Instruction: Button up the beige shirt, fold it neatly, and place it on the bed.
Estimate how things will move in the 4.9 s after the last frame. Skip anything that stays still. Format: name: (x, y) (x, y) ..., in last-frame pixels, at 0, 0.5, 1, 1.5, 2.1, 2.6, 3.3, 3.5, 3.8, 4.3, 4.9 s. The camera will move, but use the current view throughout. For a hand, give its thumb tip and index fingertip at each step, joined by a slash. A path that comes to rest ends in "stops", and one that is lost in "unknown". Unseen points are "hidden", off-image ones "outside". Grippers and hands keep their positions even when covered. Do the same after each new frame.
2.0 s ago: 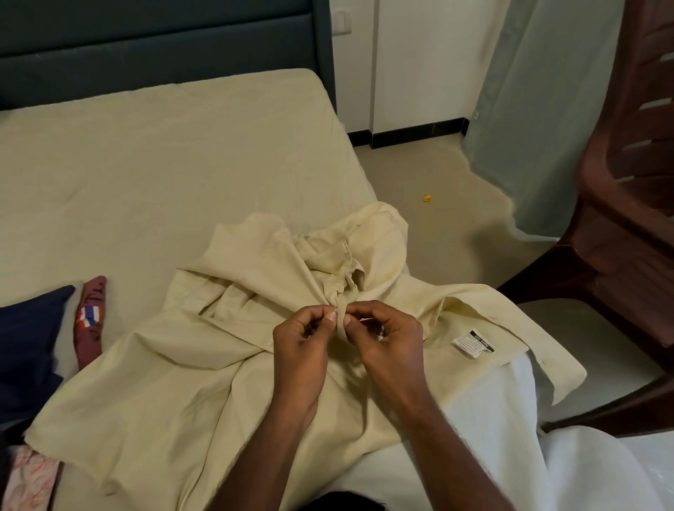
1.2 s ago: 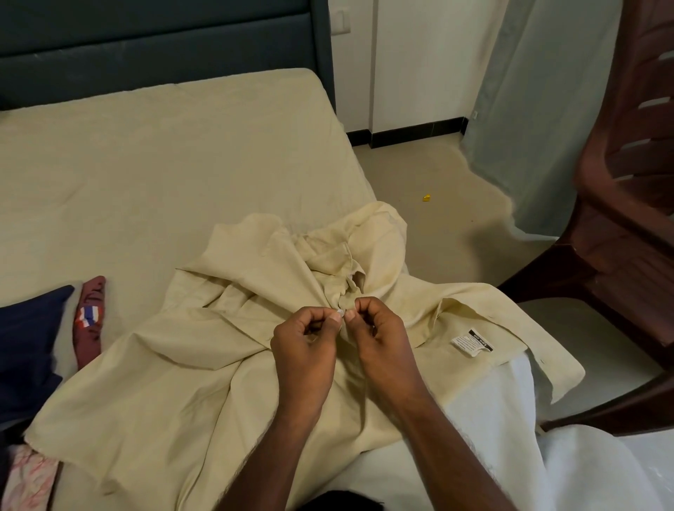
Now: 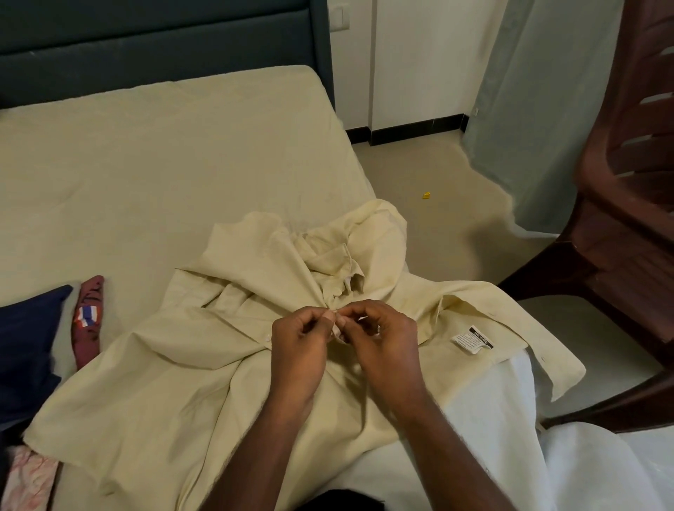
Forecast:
left hand: (331, 314)/(343, 318) (331, 311)/(342, 311) (306, 323)/(309, 325) (287, 315)/(293, 316) (252, 275)/(257, 279) (288, 238)/(290, 242) (338, 331)/(342, 332) (338, 328)/(341, 330) (336, 329)/(341, 331) (331, 327)/(344, 332) (332, 330)/(346, 329)
right hand: (341, 318)/(337, 314) (334, 334)/(340, 302) (360, 322)/(360, 301) (367, 299)/(376, 317) (362, 308)/(372, 323) (350, 237)/(351, 253) (349, 327)/(349, 331) (347, 328)/(345, 330) (358, 331)/(344, 324) (345, 331)/(342, 328) (341, 344)/(342, 322)

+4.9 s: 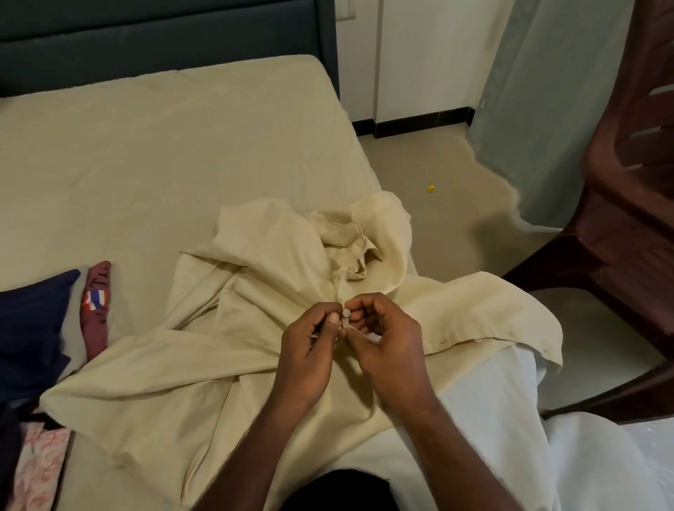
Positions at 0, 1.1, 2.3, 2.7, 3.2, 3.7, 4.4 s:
beige button-up shirt: (311, 319) (315, 317) (307, 300) stops
left hand: (336, 314)/(350, 314) (265, 230)/(273, 225) (332, 320)/(332, 309) (339, 315)/(338, 315) (337, 317)/(339, 317) (335, 316)/(347, 313) (333, 306)/(338, 309)
right hand: (345, 329)/(346, 306) (372, 250)/(379, 250) (347, 313)/(349, 323) (345, 310)/(345, 322) (349, 310)/(340, 315) (341, 315)/(345, 311) (344, 310)/(345, 311)

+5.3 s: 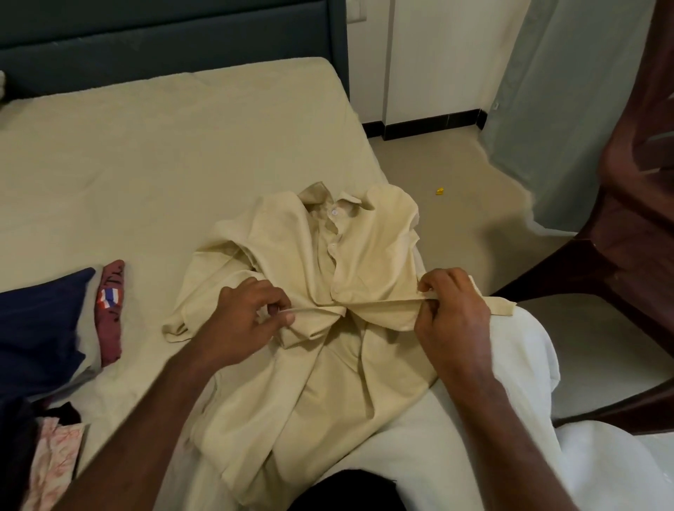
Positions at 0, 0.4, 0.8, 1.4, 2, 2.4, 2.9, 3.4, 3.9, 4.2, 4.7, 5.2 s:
beige button-up shirt: (321, 314) (326, 310) (322, 262) (317, 295) (319, 298) (321, 296) (320, 296) (319, 296) (320, 296) (321, 296) (319, 303) (317, 308)
left hand: (293, 313)/(286, 316) (269, 303)/(274, 288) (203, 73)/(207, 86) (330, 332)/(330, 348) (334, 338)/(337, 335) (342, 337)/(347, 332) (338, 335)/(343, 337) (334, 339)/(342, 351) (339, 331)/(350, 339) (341, 327)/(338, 357) (278, 320)/(276, 320) (239, 299)/(256, 317)
right hand: (436, 304)/(424, 288) (438, 241)/(427, 243) (436, 51)/(432, 64) (345, 345)/(347, 351) (354, 339)/(355, 346) (352, 334)/(359, 340) (350, 334)/(350, 335) (344, 340)/(343, 335) (351, 332)/(348, 334) (345, 359)/(343, 329) (374, 311)/(391, 325) (389, 312)/(393, 319)

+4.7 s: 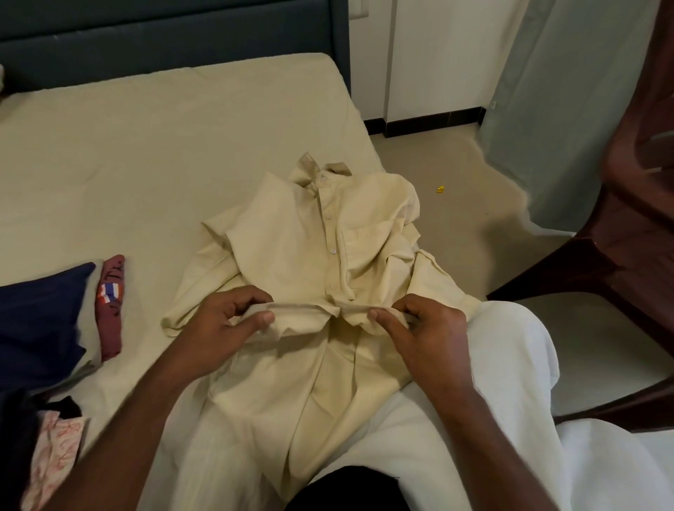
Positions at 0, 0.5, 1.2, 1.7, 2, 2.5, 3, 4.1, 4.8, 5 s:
beige button-up shirt: (320, 298) (319, 303) (316, 294) (318, 294) (319, 294) (319, 294) (320, 293) (320, 305) (333, 270) (324, 282)
left hand: (279, 315)/(277, 315) (240, 294)/(257, 311) (344, 348)/(349, 337) (349, 348)/(353, 343) (349, 348)/(354, 343) (350, 343)/(366, 342) (348, 342)/(359, 354) (297, 317)/(272, 313) (223, 131)/(231, 131) (309, 303)/(315, 291)
right hand: (375, 307)/(392, 321) (390, 308)/(393, 315) (350, 358)/(355, 368) (357, 350)/(360, 352) (367, 351)/(360, 351) (362, 344)/(361, 342) (365, 344)/(360, 349) (415, 283)/(444, 311) (457, 107)/(459, 131) (371, 290)/(380, 308)

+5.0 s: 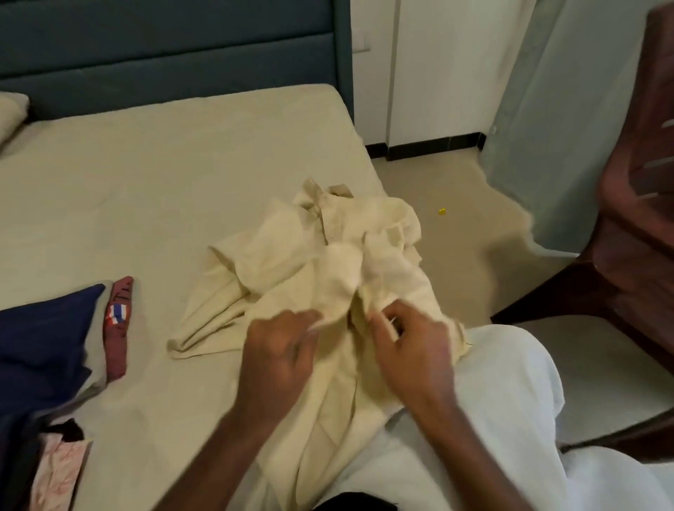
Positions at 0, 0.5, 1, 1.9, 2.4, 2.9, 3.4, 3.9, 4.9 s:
left hand: (312, 327)/(318, 315) (354, 386)/(344, 365) (323, 348)/(302, 341) (326, 339)/(326, 328) (355, 352)/(359, 344) (362, 356)/(366, 349) (356, 357)/(363, 344) (351, 344)/(364, 351) (359, 339)/(366, 333)
right hand: (373, 314)/(382, 332) (365, 371)/(355, 376) (372, 342)/(369, 345) (379, 345)/(379, 349) (374, 352)/(377, 351) (375, 353)/(369, 348) (367, 360)/(367, 350) (364, 358)/(364, 351) (373, 353)/(371, 357)

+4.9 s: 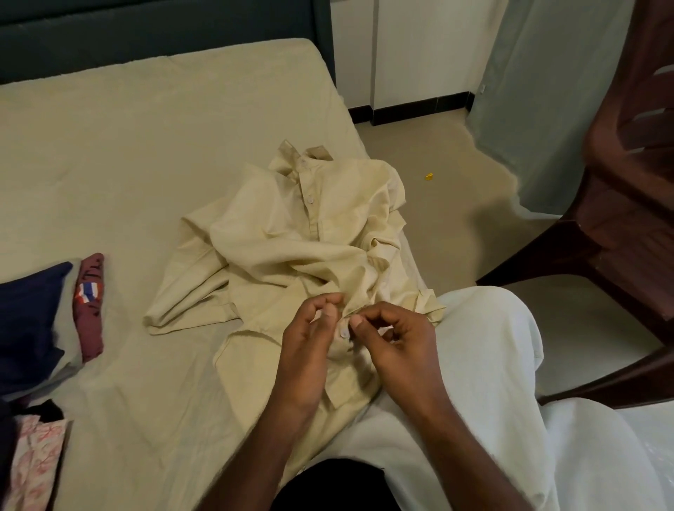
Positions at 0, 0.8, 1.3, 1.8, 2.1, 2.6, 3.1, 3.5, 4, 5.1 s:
beige button-up shirt: (302, 281) (304, 287) (312, 318) (312, 318) (309, 320) (313, 328) (300, 265) (334, 242) (314, 60) outside
left hand: (339, 306)/(347, 299) (338, 321)/(323, 302) (318, 339)/(313, 336) (288, 253)/(302, 244) (304, 249)/(306, 246) (284, 248)/(287, 240) (211, 60)/(215, 45) (381, 86)/(339, 94) outside unknown
right hand: (354, 319)/(351, 323) (359, 283)/(349, 269) (346, 348)/(347, 339) (338, 261)/(326, 240) (332, 265)/(332, 255) (346, 276)/(336, 247) (336, 142)/(321, 132) (312, 38)/(315, 24) outside unknown

